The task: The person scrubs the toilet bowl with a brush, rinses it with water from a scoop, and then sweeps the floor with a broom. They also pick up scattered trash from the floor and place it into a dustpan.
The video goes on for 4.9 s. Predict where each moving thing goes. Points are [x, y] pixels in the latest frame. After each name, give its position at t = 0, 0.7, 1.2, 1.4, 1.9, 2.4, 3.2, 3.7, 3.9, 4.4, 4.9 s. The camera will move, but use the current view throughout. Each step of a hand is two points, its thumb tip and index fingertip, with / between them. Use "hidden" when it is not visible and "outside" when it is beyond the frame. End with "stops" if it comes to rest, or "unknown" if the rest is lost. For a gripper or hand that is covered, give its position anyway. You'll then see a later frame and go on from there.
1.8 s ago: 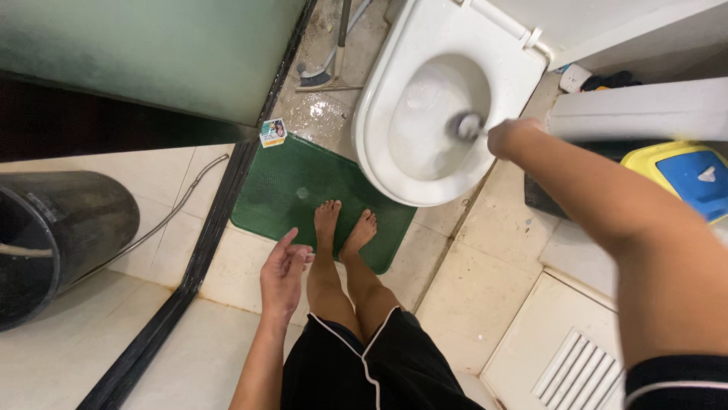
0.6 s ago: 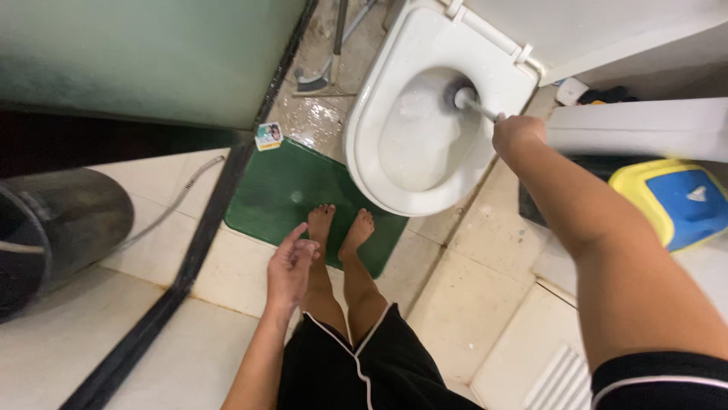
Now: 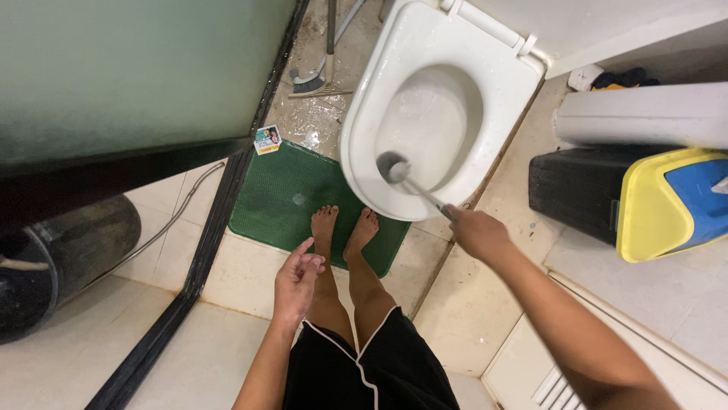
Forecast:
grey toilet brush: [416, 187] [428, 109] [423, 119] [418, 112] [430, 108] [468, 115] [434, 109] [425, 100] [427, 113] [417, 128] [409, 175]
left hand: [316, 259]/[311, 240] [314, 239]/[307, 222] [316, 244]/[311, 227] [319, 238]/[315, 220] [330, 237]/[324, 218] [325, 244]/[319, 224] [319, 249]/[315, 229] [321, 241]/[315, 223] [324, 245]/[318, 226] [313, 260]/[309, 238] [325, 244]/[325, 222]
right hand: [455, 218]/[447, 205] [450, 139]/[450, 138] [435, 151]/[430, 150] [424, 140]/[420, 142] [444, 133]/[442, 148] [474, 143]/[473, 139] [453, 134]/[450, 136] [443, 113]/[442, 117] [444, 136]/[443, 135] [422, 160]/[418, 165] [427, 200]/[428, 199]

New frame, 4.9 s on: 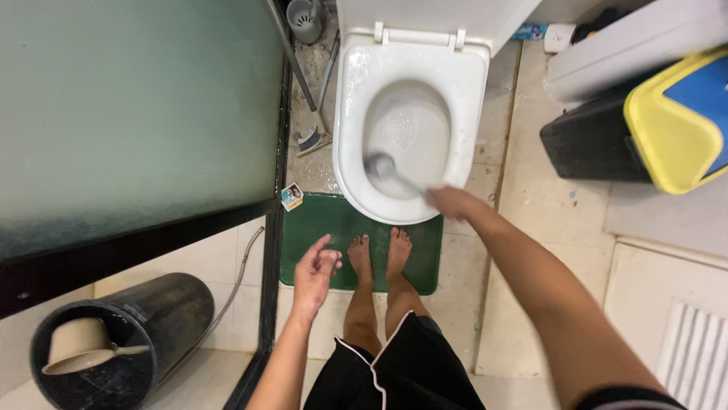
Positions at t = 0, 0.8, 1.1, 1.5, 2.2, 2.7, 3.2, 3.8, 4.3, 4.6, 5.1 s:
grey toilet brush: [402, 180] [390, 124] [397, 188] [435, 135] [440, 126] [390, 177] [408, 193] [417, 195] [392, 198] [393, 120] [437, 160]
left hand: [334, 257]/[331, 238] [339, 266]/[335, 250] [357, 263]/[353, 248] [358, 261]/[354, 244] [345, 283]/[340, 266] [349, 290]/[344, 273] [365, 276]/[361, 260] [365, 274]/[359, 258] [363, 274]/[357, 258] [374, 269]/[368, 253] [373, 255]/[375, 244]
right hand: [424, 196]/[428, 195] [401, 160]/[400, 154] [428, 203]/[429, 199] [443, 161]/[442, 158] [461, 129]/[462, 127] [418, 190]/[414, 192] [442, 201]/[446, 210] [441, 207]/[444, 208] [420, 227]/[418, 210] [408, 143]/[408, 140] [434, 180]/[431, 187]

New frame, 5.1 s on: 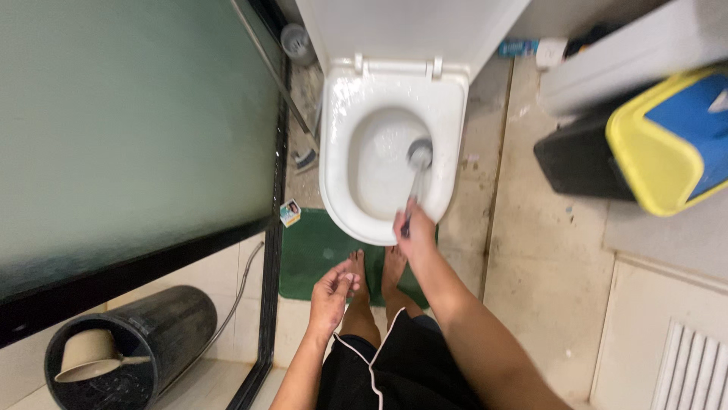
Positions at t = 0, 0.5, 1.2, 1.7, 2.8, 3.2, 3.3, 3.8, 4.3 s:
grey toilet brush: [417, 180] [301, 162] [291, 67] [282, 26] stops
beige water scoop: [91, 358] [91, 358] [91, 358] [91, 358] [91, 358] [91, 358] [91, 358] [108, 344] [133, 336]
left hand: [349, 275]/[353, 264] [317, 259]/[323, 244] [297, 87]/[300, 90] [277, 25]/[256, 9] [231, 343]/[230, 333] [167, 400]/[170, 392] [154, 394]/[158, 389] [158, 337]/[146, 357] [167, 335]/[181, 335]
right hand: [411, 201]/[409, 208] [312, 229]/[312, 238] [358, 202]/[356, 203] [364, 206]/[362, 207] [317, 276]/[314, 277] [242, 324]/[246, 323] [222, 334]/[227, 332] [191, 306]/[193, 300] [210, 300]/[214, 294]

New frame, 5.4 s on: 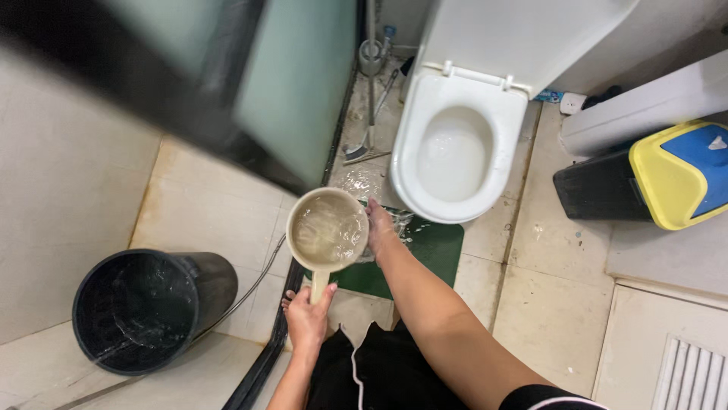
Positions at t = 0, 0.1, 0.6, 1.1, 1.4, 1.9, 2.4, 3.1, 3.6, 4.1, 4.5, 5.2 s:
beige water scoop: [326, 232] [340, 212] [360, 112] [391, 148] [446, 176] [532, 109] [395, 174] [251, 293] [168, 309] [338, 255] [484, 249] [284, 277]
left hand: [332, 285]/[323, 294] [351, 266]/[340, 277] [384, 175]/[372, 192] [399, 208]/[384, 220] [444, 229]/[425, 232] [518, 179]/[502, 187] [419, 238]/[410, 246] [269, 330]/[282, 340] [197, 352]/[196, 359] [315, 326]/[306, 329] [460, 321]/[443, 324] [314, 327]/[310, 328]
right hand: [372, 201]/[364, 210] [388, 191]/[379, 198] [399, 112]/[387, 116] [410, 167]/[399, 168] [457, 195]/[444, 188] [554, 156]/[541, 166] [515, 214]/[512, 216] [403, 224]/[400, 226] [351, 266]/[348, 268] [404, 287]/[401, 290] [518, 260]/[506, 253] [409, 241]/[412, 244]

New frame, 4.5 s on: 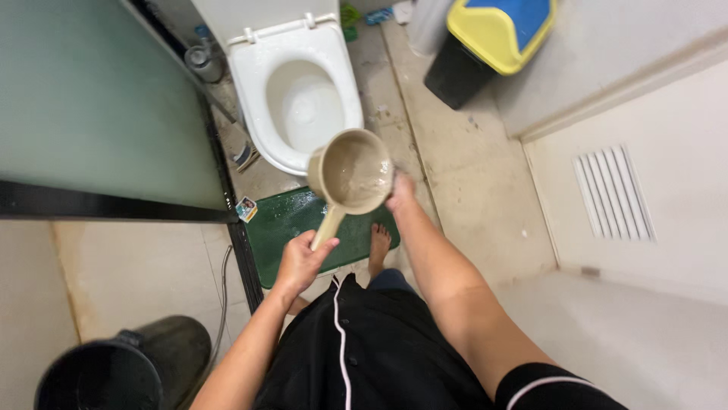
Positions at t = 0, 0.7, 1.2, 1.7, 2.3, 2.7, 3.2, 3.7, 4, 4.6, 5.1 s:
beige water scoop: [351, 173] [214, 293] [146, 389] [133, 371] stops
long-handled squeegee broom: [188, 71] [188, 71] [188, 71] [188, 71] [188, 71] [169, 39] [175, 100] [340, 184] [441, 201] [424, 89] [401, 54]
left hand: [336, 241]/[327, 252] [238, 321]/[238, 324] [135, 388]/[133, 393] [225, 243]/[226, 242] [197, 77]/[190, 78] [152, 8]/[128, 14] [179, 74]/[181, 79] [370, 184]/[356, 158] [354, 183]/[346, 171] [342, 145]/[337, 142] [358, 140]/[351, 139]
right hand: [395, 167]/[385, 167] [300, 203]/[303, 205] [258, 248]/[261, 250] [319, 190]/[316, 193] [313, 120]/[312, 135] [306, 124]/[303, 131] [274, 118]/[265, 129] [353, 179]/[346, 187] [445, 207]/[446, 207] [441, 115]/[435, 111] [418, 76]/[415, 73]

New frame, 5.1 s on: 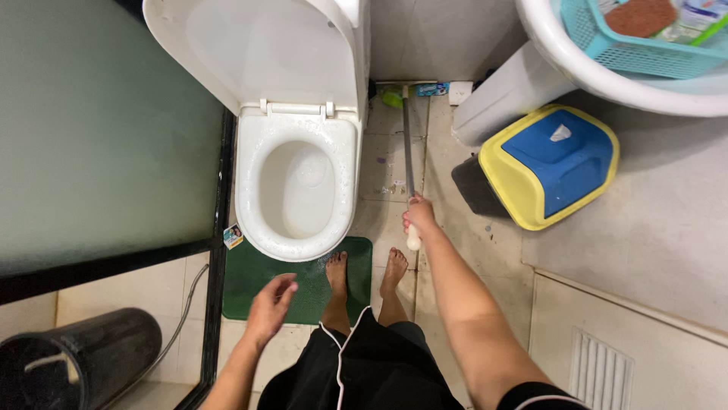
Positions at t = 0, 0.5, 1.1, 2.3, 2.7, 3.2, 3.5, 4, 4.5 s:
long-handled squeegee broom: [408, 165] [437, 249] [442, 174] [439, 215] [426, 165] [437, 265] [411, 187] [405, 318] [432, 238]
lime green packet: [392, 99] [394, 189] [392, 210] [392, 210] [392, 210] [392, 210] [392, 210] [381, 231] [385, 248]
dark green sachet: [386, 117] [386, 117] [386, 117] [386, 117] [386, 117] [392, 200] [391, 198] [395, 220] [396, 242]
white square packet: [461, 92] [461, 92] [461, 92] [424, 131] [414, 138] [413, 198] [410, 194] [407, 224] [411, 261]
left hand: [296, 283]/[295, 273] [369, 258]/[367, 247] [345, 278]/[341, 268] [332, 286]/[329, 277] [337, 281]/[334, 271] [318, 285]/[317, 275] [307, 289]/[306, 278] [291, 294]/[291, 284] [289, 337]/[287, 325]
right hand: [412, 202]/[414, 192] [462, 286]/[456, 273] [456, 208]/[446, 202] [466, 247]/[463, 250] [443, 197]/[437, 199] [457, 299]/[448, 291] [423, 220]/[418, 231] [421, 375]/[420, 359] [437, 289]/[435, 272]

